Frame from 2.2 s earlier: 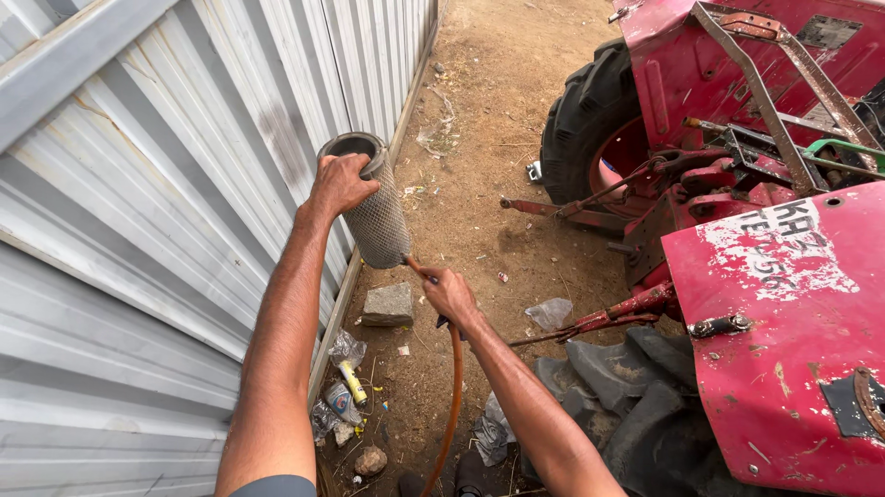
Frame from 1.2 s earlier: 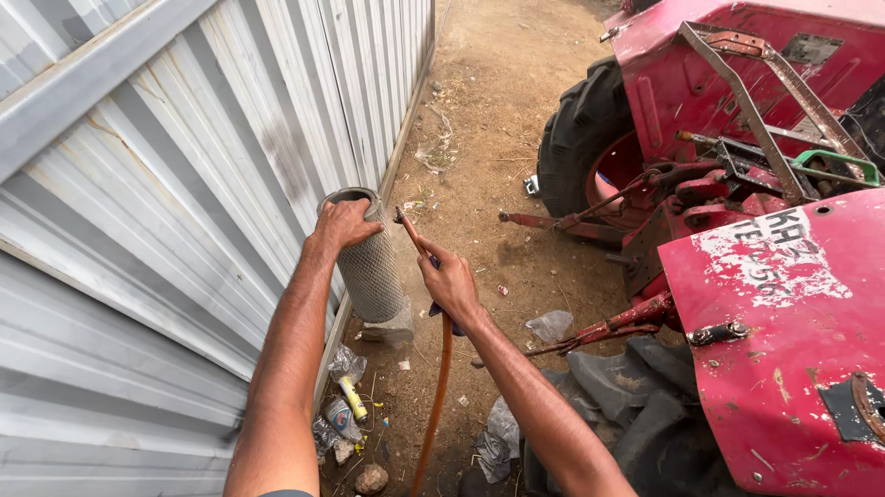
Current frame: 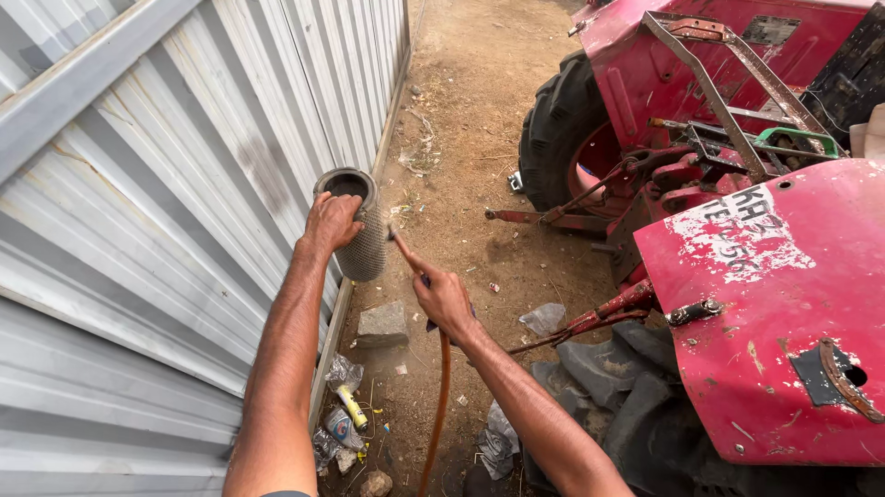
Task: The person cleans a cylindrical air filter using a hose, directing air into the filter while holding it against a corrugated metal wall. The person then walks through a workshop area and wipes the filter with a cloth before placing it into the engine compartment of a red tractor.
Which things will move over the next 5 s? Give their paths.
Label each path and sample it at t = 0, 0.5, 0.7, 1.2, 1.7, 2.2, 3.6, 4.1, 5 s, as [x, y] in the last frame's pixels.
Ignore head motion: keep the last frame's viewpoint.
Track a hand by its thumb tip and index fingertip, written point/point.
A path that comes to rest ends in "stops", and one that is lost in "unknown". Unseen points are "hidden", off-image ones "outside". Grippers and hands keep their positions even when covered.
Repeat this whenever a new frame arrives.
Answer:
cylindrical mesh air filter: [354, 228] [360, 216] [365, 222] [369, 205] [369, 209] [367, 241] [412, 319] [479, 321] [436, 328]
orange air hose: [445, 348] [445, 348] [441, 346] [446, 349] [454, 357] [452, 351] [490, 424] [520, 465] [490, 477]
purple cloth: [433, 324] [433, 321] [429, 324] [435, 319] [441, 324] [436, 322] [473, 392] [512, 391] [485, 433]
left hand: [363, 230]/[356, 216] [361, 234]/[366, 220] [359, 234]/[364, 219] [362, 223]/[365, 208] [362, 225]/[365, 210] [363, 241]/[366, 227] [419, 302]/[416, 287] [474, 351]/[482, 350] [424, 359]/[430, 356]
right hand: [418, 279]/[412, 266] [421, 280]/[415, 266] [421, 279]/[416, 258] [426, 276]/[423, 257] [429, 283]/[426, 268] [422, 276]/[419, 258] [463, 330]/[462, 303] [501, 344]/[499, 329] [450, 385]/[449, 366]

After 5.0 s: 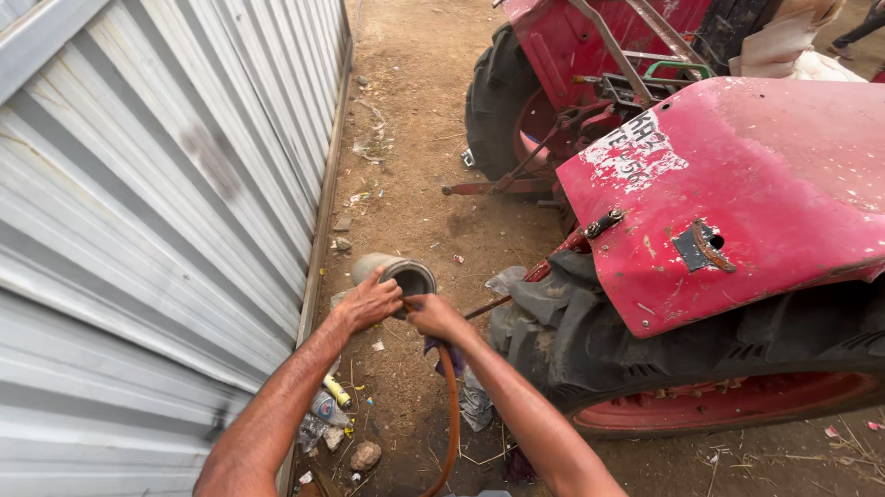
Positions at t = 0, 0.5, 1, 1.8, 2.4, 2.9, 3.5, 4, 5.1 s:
cylindrical mesh air filter: [393, 276] [417, 321] [412, 325] [378, 304] [393, 336] [378, 363] [368, 283] [390, 273] [355, 243]
orange air hose: [454, 393] [455, 403] [443, 424] [406, 420] [422, 437] [416, 439] [426, 413] [426, 404] [442, 367]
purple cloth: [445, 358] [472, 343] [432, 367] [408, 387] hidden hidden [424, 413] [424, 385] [435, 381]
left hand: [385, 304]/[390, 301] [407, 318]/[420, 315] [404, 313]/[421, 301] [366, 317]/[394, 317] [382, 356]/[409, 349] [363, 383]/[387, 376] [361, 300]/[382, 301] [386, 291]/[407, 295] [375, 276]/[340, 279]
right hand: [409, 320]/[407, 306] [426, 342]/[434, 338] [412, 335]/[419, 338] [397, 345]/[407, 334] [417, 360]/[417, 355] [409, 398]/[413, 384] [413, 363]/[417, 363] [422, 336]/[415, 342] [428, 328]/[437, 296]

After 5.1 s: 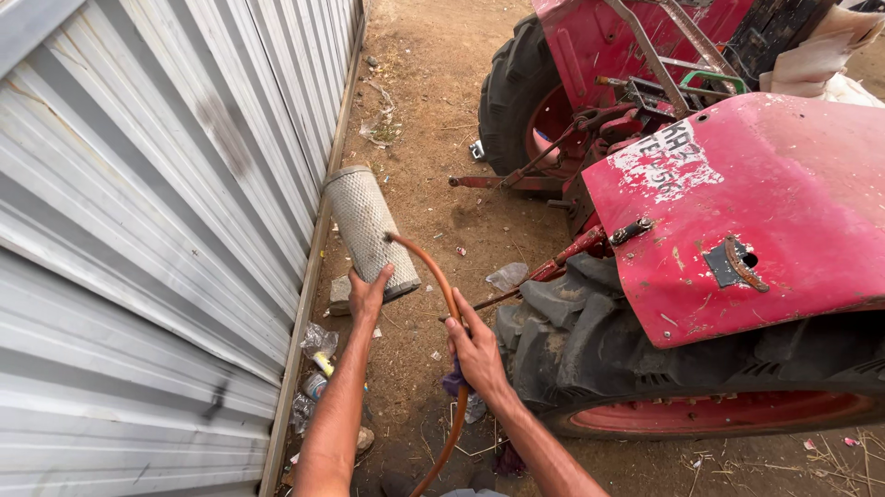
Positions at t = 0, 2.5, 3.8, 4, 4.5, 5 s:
cylindrical mesh air filter: [369, 233] hidden [364, 252] [392, 266] [410, 306] [391, 292]
orange air hose: [462, 366] hidden outside [567, 485] [572, 454] [558, 434]
purple cloth: [455, 380] hidden outside [554, 468] hidden hidden
left hand: [390, 269]/[351, 269] [633, 350]/[604, 337] [388, 317]/[342, 289] [405, 332]/[368, 295] [407, 352]/[362, 319] [376, 335]/[376, 276]
right hand: [450, 326]/[459, 294] outside/[712, 487] [551, 419]/[546, 379] [551, 392]/[548, 353] [552, 347]/[551, 317] [544, 330]/[543, 305]

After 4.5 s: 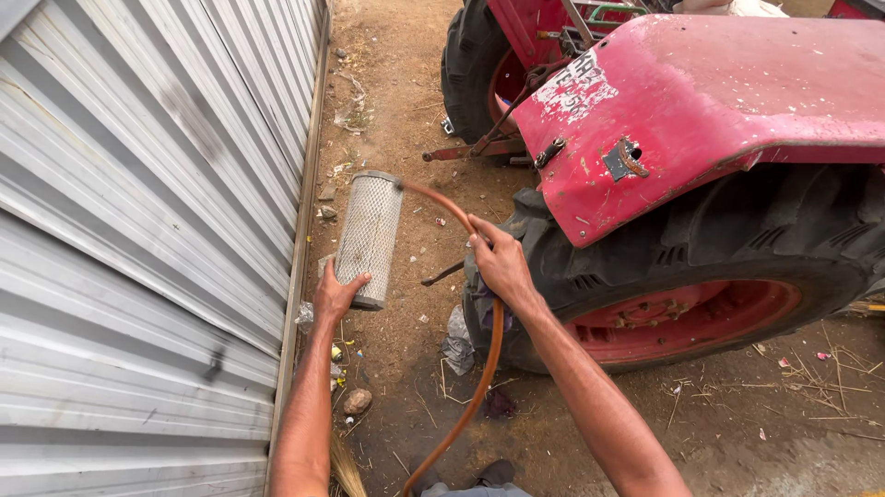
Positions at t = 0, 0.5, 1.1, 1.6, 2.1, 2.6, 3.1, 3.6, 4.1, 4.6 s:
cylindrical mesh air filter: [369, 239] [352, 230] [368, 217] [387, 212] [331, 211] [294, 206] [265, 180] [294, 184] [308, 242] [289, 195]
orange air hose: [498, 324] [492, 318] [506, 321] [480, 313] [412, 292] [407, 264] [386, 258] [396, 253] [394, 244] [395, 258]
purple cloth: hidden hidden hidden [496, 294] [413, 287] [400, 252] [383, 261] [394, 250] [390, 249] [383, 266]
left hand: [369, 276]/[330, 256] [344, 269]/[338, 216] [360, 254]/[357, 198] [360, 260]/[365, 196] [291, 214]/[240, 140] [230, 179]/[220, 177] [241, 185]/[239, 177] [276, 188]/[273, 181] [303, 204]/[293, 206] [285, 195]/[280, 192]
right hand: [473, 238]/[473, 216] [471, 231]/[472, 213] [485, 241]/[486, 225] [489, 233]/[484, 240] [418, 234]/[413, 245] [397, 212]/[406, 196] [359, 213]/[359, 204] [376, 204]/[375, 197] [368, 201]/[366, 189] [367, 220]/[366, 208]

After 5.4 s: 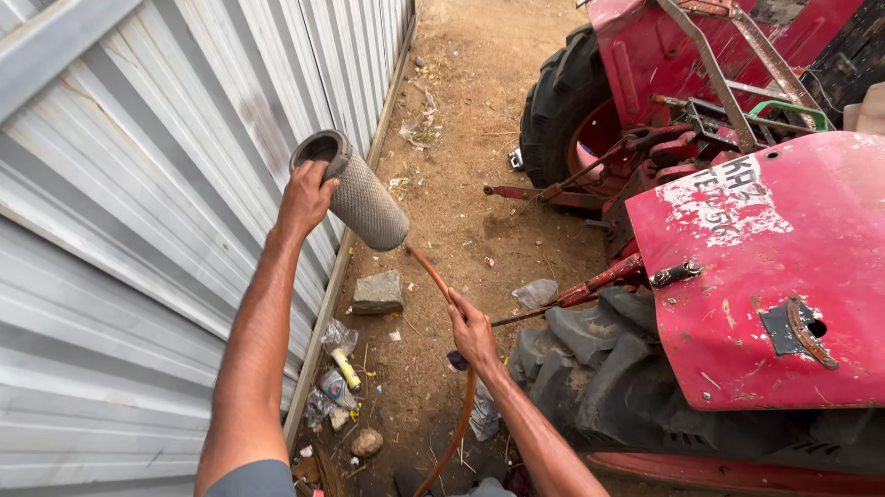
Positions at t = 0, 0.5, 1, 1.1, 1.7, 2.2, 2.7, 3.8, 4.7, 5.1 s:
cylindrical mesh air filter: [353, 192] [357, 191] [373, 216] [377, 212] [376, 220] [373, 219] [371, 204] [369, 216] [337, 269] [369, 269]
orange air hose: [472, 370] [469, 361] [470, 351] [470, 349] [480, 353] [482, 354] [480, 350] [478, 335] [472, 341] [482, 355]
left hand: [338, 181]/[330, 170] [327, 189]/[317, 186] [332, 234]/[331, 232] [335, 232]/[332, 231] [325, 251]/[327, 248] [319, 252]/[323, 257] [318, 246]/[329, 247] [320, 243]/[322, 240] [352, 249]/[346, 239] [359, 249]/[361, 238]
right hand: [454, 309]/[455, 291] [460, 300]/[464, 283] [464, 299]/[467, 280] [455, 305]/[457, 285] [473, 289]/[478, 270] [466, 298]/[466, 281] [469, 298]/[471, 278] [460, 286]/[460, 270] [458, 304]/[459, 284] [456, 310]/[456, 290]

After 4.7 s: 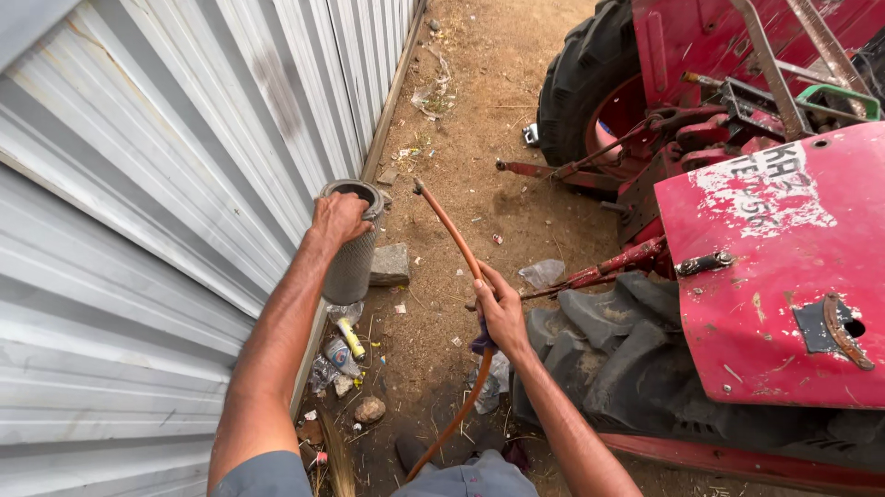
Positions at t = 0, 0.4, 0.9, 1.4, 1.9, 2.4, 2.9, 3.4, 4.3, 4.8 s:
cylindrical mesh air filter: [350, 244] [383, 247] [381, 195] [371, 164] [378, 172] [378, 192] [366, 192] [364, 171] [366, 178] [367, 183]
orange air hose: [488, 324] [498, 339] [488, 329] [489, 344] [481, 332] [484, 336] [489, 336] [486, 345] [477, 322] [463, 352]
purple cloth: [483, 341] [486, 346] [478, 344] [475, 338] [467, 342] [472, 344] [481, 334] [478, 341] [454, 321] [453, 352]
left hand: [365, 225]/[360, 215] [373, 226]/[374, 214] [374, 185]/[373, 174] [360, 157]/[355, 141] [369, 159]/[357, 143] [370, 174]/[363, 160] [349, 179]/[359, 180] [342, 161]/[346, 156] [348, 166]/[352, 160] [358, 171]/[351, 161]
right hand: [476, 287]/[477, 266] [473, 293]/[473, 273] [468, 286]/[470, 263] [465, 288]/[466, 267] [459, 285]/[458, 258] [464, 285]/[466, 263] [468, 279]/[472, 254] [464, 287]/[465, 269] [458, 274]/[462, 250] [445, 297]/[452, 277]

